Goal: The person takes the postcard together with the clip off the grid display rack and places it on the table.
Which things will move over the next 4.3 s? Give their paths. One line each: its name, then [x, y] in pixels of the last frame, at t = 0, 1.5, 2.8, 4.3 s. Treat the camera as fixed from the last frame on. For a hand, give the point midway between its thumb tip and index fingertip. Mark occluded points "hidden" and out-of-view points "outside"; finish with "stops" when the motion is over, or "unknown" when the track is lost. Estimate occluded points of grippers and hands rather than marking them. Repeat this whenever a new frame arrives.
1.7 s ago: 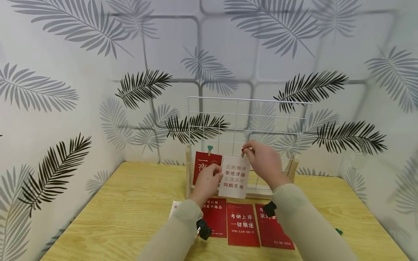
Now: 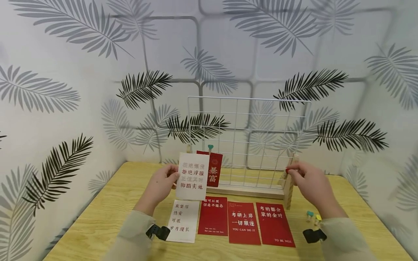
white postcard with red and grey text: [193, 176] [172, 171] [179, 182] [177, 181]
red heart wooden clip: [287, 173] [299, 202] [299, 212] hidden
left hand: [184, 169] [165, 165] [172, 172] [187, 162]
right hand: [283, 166] [293, 196] [294, 202] [264, 173]

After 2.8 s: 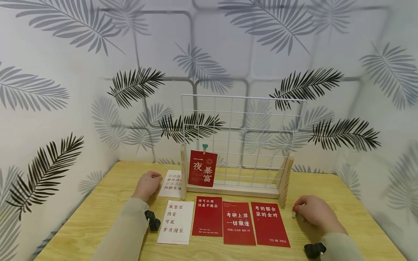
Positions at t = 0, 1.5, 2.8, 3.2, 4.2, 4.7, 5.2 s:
left hand: [166, 172] [181, 163] [196, 163] stops
right hand: [289, 202] [259, 173] [212, 158] [208, 149] stops

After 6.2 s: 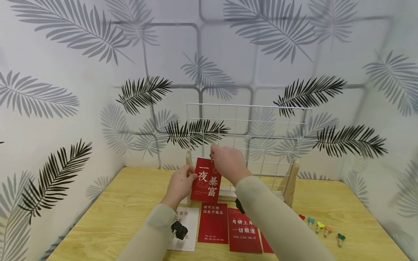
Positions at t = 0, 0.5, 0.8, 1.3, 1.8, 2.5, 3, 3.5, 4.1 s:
red postcard with four large characters: [206, 181] [204, 178] [199, 179] [190, 180] [182, 182] [169, 188] [161, 194] [152, 205] [147, 211]
teal heart wooden clip: [212, 156] [214, 156] [215, 157] [216, 161] [229, 168] [260, 179] [278, 188] [300, 200] [334, 223]
left hand: [198, 169] [197, 168] [192, 169] [183, 170] [176, 172] [165, 177] [156, 183] [149, 192] [145, 198]
right hand: [213, 154] [214, 153] [216, 154] [219, 158] [230, 166] [259, 177] [273, 184] [293, 194] [322, 211]

